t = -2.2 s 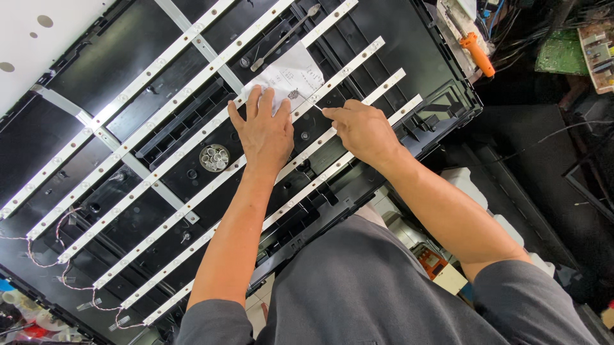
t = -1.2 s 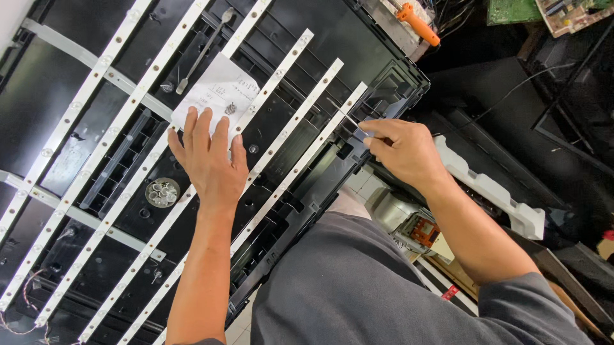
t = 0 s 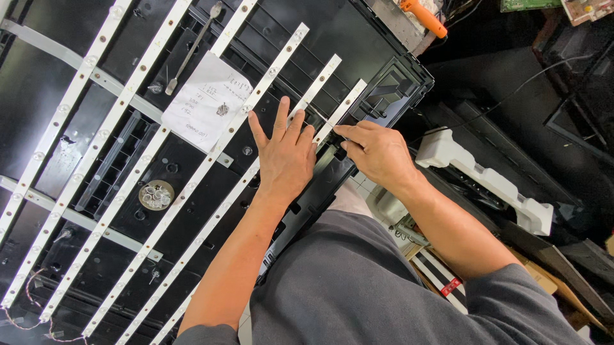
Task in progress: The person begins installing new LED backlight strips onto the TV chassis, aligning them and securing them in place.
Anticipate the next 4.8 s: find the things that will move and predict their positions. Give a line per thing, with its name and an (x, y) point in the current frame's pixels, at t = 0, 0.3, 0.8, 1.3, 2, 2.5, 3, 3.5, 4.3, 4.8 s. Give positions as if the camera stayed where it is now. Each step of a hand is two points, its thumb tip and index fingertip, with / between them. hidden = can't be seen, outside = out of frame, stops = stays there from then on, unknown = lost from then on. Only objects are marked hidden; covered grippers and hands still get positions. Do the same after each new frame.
green-handled screwdriver: (340, 131) (339, 131) (344, 130) (339, 130) (340, 129) (346, 122) (345, 63) (336, 62) stops
left hand: (316, 140)/(311, 128) (314, 140)/(310, 128) (314, 140)/(310, 130) (313, 140)/(308, 131) (313, 140)/(309, 133) (312, 139)/(308, 135) stops
right hand: (346, 139)/(336, 127) (345, 139)/(336, 128) (350, 134)/(338, 121) (345, 135)/(333, 123) (347, 137)/(336, 125) (352, 130)/(343, 118) (361, 44)/(348, 64) (345, 42)/(341, 63) (341, 50)/(334, 64) (338, 44)/(334, 60)

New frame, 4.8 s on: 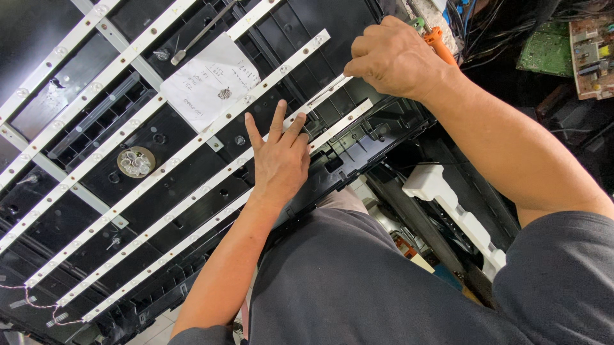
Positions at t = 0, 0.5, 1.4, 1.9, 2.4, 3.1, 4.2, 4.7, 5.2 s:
green-handled screwdriver: (350, 72) (350, 71) (354, 75) (352, 74) (351, 71) (360, 120) (372, 144) (374, 110) (357, 64)
left hand: (307, 147)/(306, 142) (307, 146)/(306, 140) (308, 146)/(306, 144) (307, 146)/(305, 143) (306, 147)/(305, 142) (141, 186)/(142, 186) (147, 160)/(142, 161) (284, 167)/(290, 160) (318, 170)/(323, 169)
right hand: (359, 58)/(352, 72) (356, 47)/(359, 72) (368, 67)/(355, 76) (366, 65)/(357, 77) (360, 56)/(354, 72) (365, 126)/(359, 120) (379, 143)/(369, 131) (371, 106)/(362, 111) (358, 56)/(351, 68)

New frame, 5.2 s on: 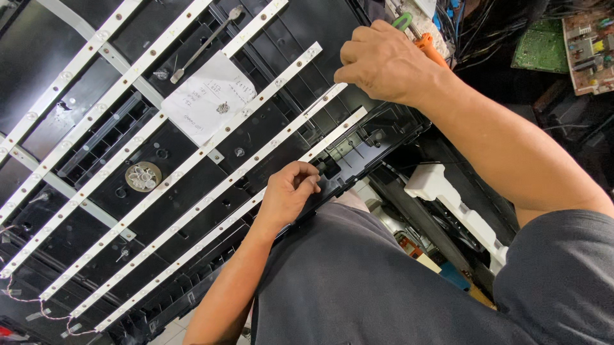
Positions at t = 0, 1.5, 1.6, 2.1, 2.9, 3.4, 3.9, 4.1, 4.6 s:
small clear LED lens: (315, 177) (309, 181) (309, 181) (312, 191) hidden hidden hidden hidden hidden
left hand: (313, 179)/(319, 177) (311, 184)/(311, 180) (311, 184)/(310, 180) (312, 191)/(312, 189) (321, 245)/(330, 249) (319, 247)/(331, 251) (324, 247)/(333, 247) (325, 248)/(331, 246) (326, 249)/(327, 250)

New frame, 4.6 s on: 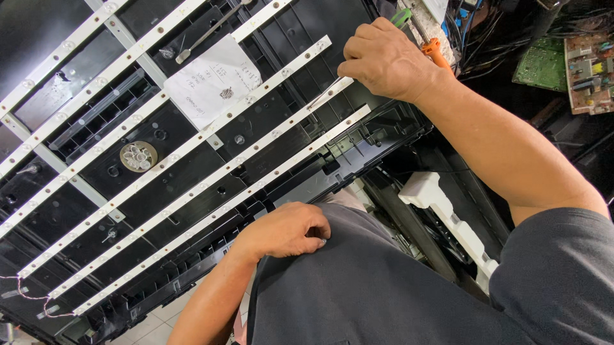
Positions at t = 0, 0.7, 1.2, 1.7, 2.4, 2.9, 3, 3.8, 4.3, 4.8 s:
green-handled screwdriver: (350, 67) (376, 75) (418, 110) stops
left hand: (321, 243)/(322, 244) (308, 162)/(311, 159) (308, 113)/(307, 97) (316, 109)/(318, 97) (316, 111)/(310, 99) (316, 110)/(312, 103) stops
right hand: (347, 59)/(344, 72) (381, 74)/(376, 70) (419, 110)/(419, 106) stops

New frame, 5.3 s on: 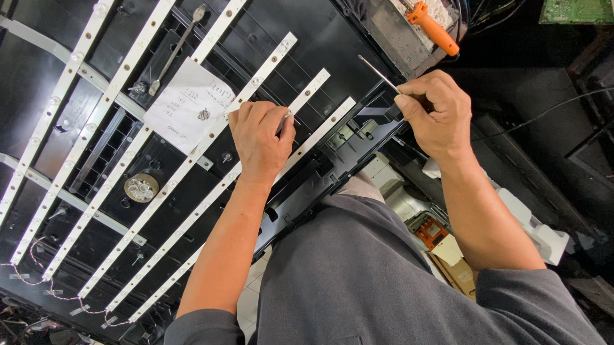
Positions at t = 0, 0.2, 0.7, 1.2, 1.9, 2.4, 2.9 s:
green-handled screwdriver: (400, 93) (400, 92) (399, 93) (408, 98) (309, 182) (254, 155) (249, 135)
small clear LED lens: (289, 113) (289, 113) (289, 112) (287, 110) (307, 99) stops
left hand: (290, 114)/(286, 111) (289, 113)/(287, 111) (288, 114)/(287, 111) (288, 114)/(285, 110) (171, 188)/(122, 193) (185, 155)/(183, 148) (190, 133)/(192, 126)
right hand: (399, 93)/(401, 88) (399, 93)/(401, 88) (398, 92)/(399, 88) (408, 99)/(408, 94) (313, 187)/(305, 176) (262, 158)/(253, 146) (255, 139)/(245, 130)

